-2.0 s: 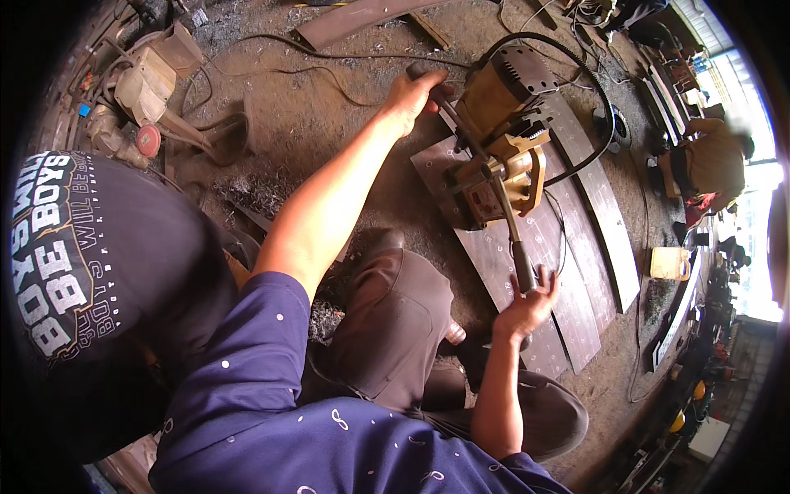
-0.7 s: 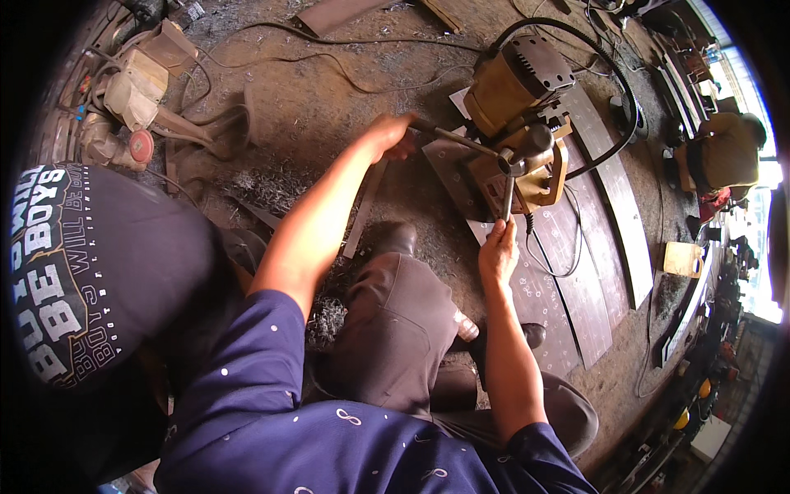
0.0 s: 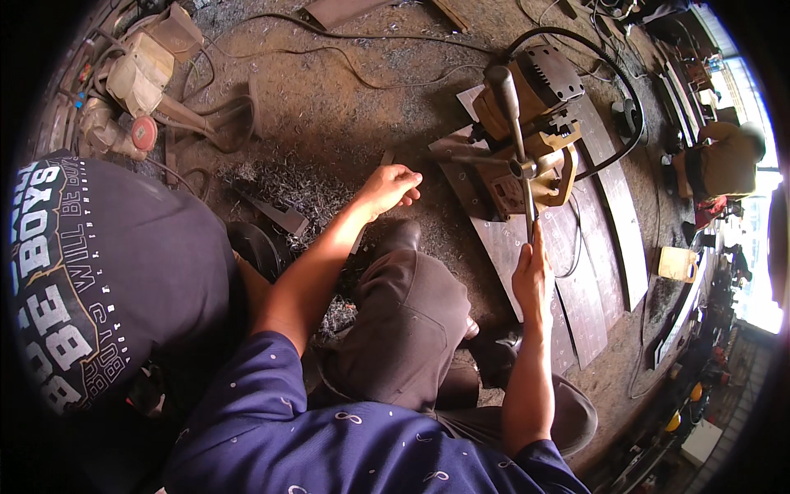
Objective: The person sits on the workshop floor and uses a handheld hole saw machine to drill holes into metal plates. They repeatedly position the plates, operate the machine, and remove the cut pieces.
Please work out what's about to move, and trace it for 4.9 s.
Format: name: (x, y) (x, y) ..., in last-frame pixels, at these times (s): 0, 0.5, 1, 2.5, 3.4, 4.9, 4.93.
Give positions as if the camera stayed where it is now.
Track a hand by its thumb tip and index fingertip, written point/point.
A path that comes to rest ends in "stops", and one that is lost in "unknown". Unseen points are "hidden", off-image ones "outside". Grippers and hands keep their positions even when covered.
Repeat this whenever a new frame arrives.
left hand: (419, 176)/(417, 184) (456, 206)/(451, 211) (496, 205)/(485, 202) (510, 208)/(494, 201) stops

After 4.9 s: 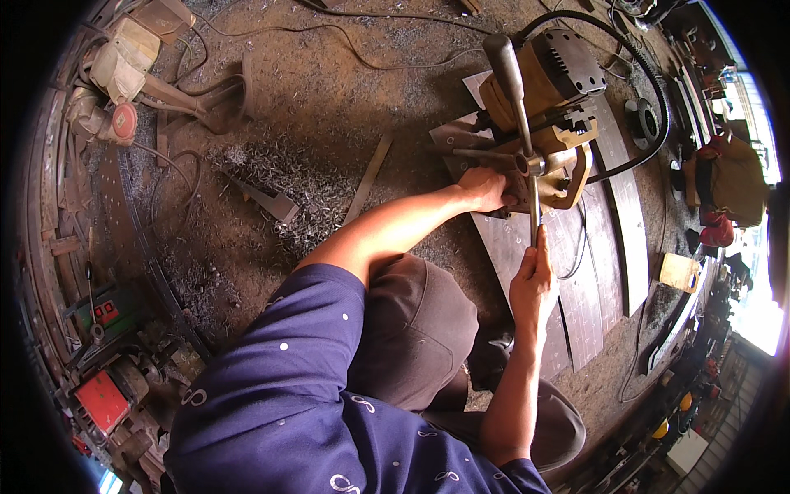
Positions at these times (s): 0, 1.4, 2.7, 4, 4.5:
yellow magnetic drill with three-spoke feed handle: (543, 128) (579, 141) (546, 130) stops
small plastic squeeze bottle: hidden (453, 310) (432, 249) (445, 276) (423, 230)
left hand: (511, 205)/(498, 193) outside (531, 11)/(493, 5) (513, 5)/outside (514, 7)/(483, 5)
right hand: (532, 252)/(542, 229) (484, 277)/(472, 283) (419, 257)/(442, 253) (432, 274)/(456, 278) (419, 209)/(422, 216)

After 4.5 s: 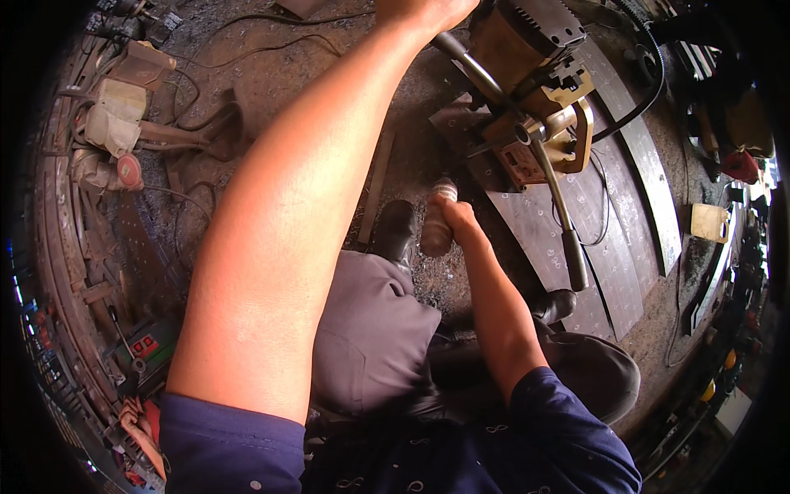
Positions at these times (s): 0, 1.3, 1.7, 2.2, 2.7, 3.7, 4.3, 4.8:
small plastic squeeze bottle: (438, 219) (415, 179) (443, 232) (452, 269) stops
right hand: (433, 198)/(438, 205) (415, 157)/(416, 164) (429, 230)/(454, 222) (546, 265)/(552, 261) (579, 269)/(590, 234) (509, 245)/(517, 220) (525, 250)/(524, 226) (519, 257)/(522, 223)

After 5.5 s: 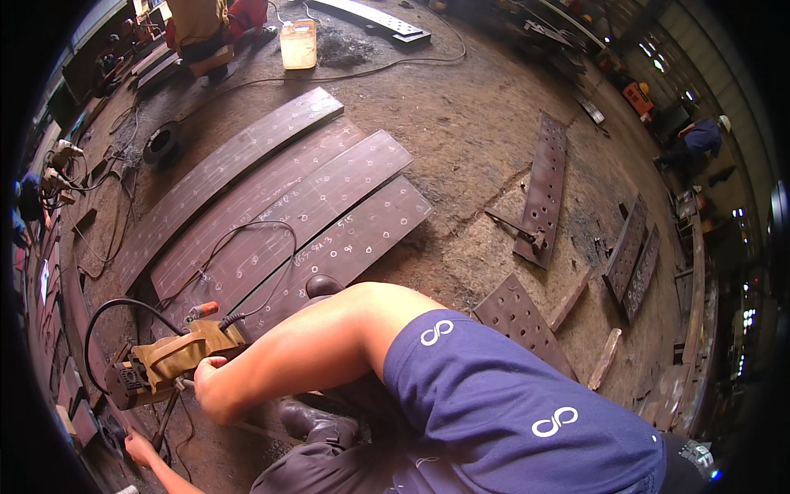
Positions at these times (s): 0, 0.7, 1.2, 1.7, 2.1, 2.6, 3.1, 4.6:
yellow magnetic drill with three-spoke feed handle: (175, 358) (159, 367) (158, 385) (158, 394) (158, 390) (159, 388) (156, 401) (180, 387)
left hand: (126, 424)/(130, 435) (132, 420)/(136, 429) (131, 418)/(136, 424) (131, 419)/(136, 426) (132, 418)/(138, 424) (135, 421)/(142, 427) (140, 427)/(139, 435) (337, 397)/(317, 398)
right hand: (242, 409)/(226, 394) (245, 389)/(248, 387) (248, 388)/(230, 388) (247, 388)/(226, 388) (248, 388)/(223, 387) (249, 391)/(226, 391) (238, 388)/(206, 386) (177, 368)/(193, 362)

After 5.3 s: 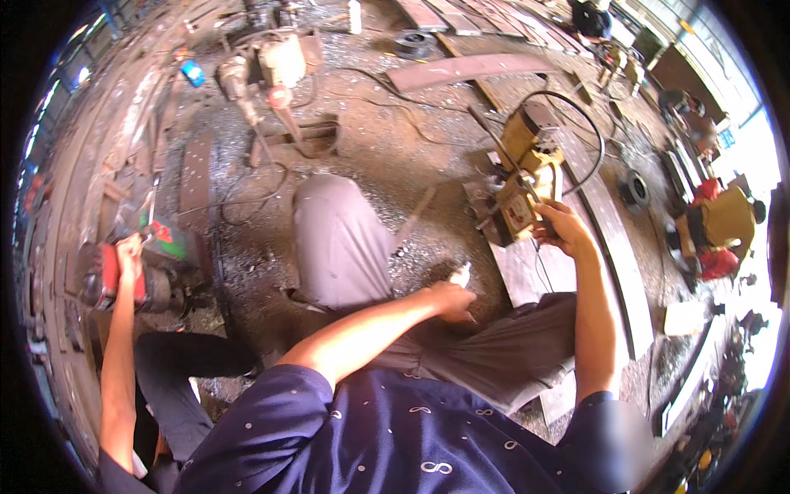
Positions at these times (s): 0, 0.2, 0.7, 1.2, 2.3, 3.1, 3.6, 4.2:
yellow magnetic drill with three-spoke feed handle: (528, 173) (522, 168) (515, 161) (520, 163) (520, 159) (498, 148) (536, 168) (543, 174)
small plastic squeeze bottle: (458, 282) (445, 294) (449, 286) (458, 295) (451, 235) (434, 260) stops
left hand: (466, 317)/(464, 304) (461, 290)/(460, 282) (429, 284)/(429, 281) (461, 311)/(446, 296) (453, 245)/(442, 232) (450, 260)/(443, 259) (400, 244)/(393, 241) (414, 234)/(404, 232)
right hand: (539, 205)/(538, 205) (541, 209)/(547, 208) (541, 204)/(555, 191) (547, 242)/(562, 217) (543, 231)/(559, 213) (516, 121)/(522, 122) (532, 255)/(539, 267) (492, 239)/(500, 251)

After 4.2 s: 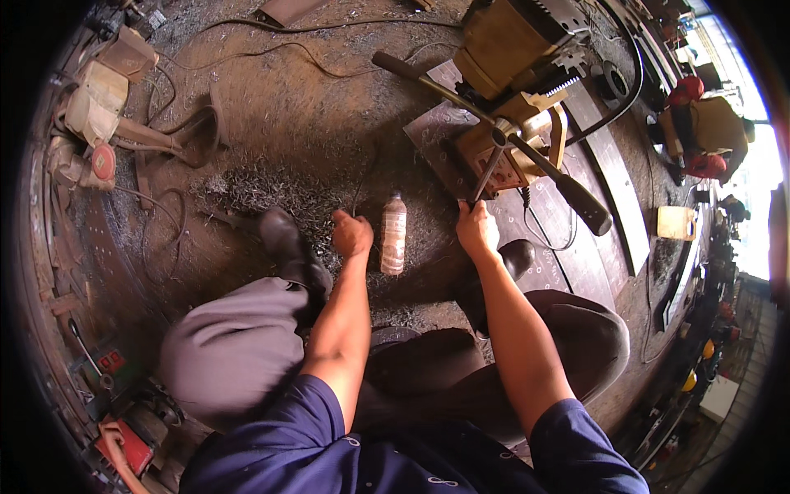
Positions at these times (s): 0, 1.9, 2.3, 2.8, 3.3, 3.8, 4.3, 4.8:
yellow magnetic drill with three-spoke feed handle: (518, 99) (522, 105) (517, 98) (524, 95) (512, 88) (511, 85) (502, 89) (519, 104)
thin flat metal strip: (364, 188) (363, 182) (391, 181) (402, 156) (413, 132) (358, 188) (385, 245) (385, 245)
left hand: (358, 216)/(344, 216) (365, 215)/(368, 224) (379, 207)/(377, 213) (353, 178)/(351, 178) (396, 146)/(389, 152) (340, 210)/(341, 217) (413, 80)/(397, 93) (463, 33)/(439, 37)
right hand: (463, 203)/(476, 213) (461, 206)/(501, 187) (461, 200)/(499, 180) (459, 200)/(489, 186) (457, 201)/(483, 186) (456, 198)/(477, 190) (495, 226)/(503, 216) (533, 231)/(530, 213)

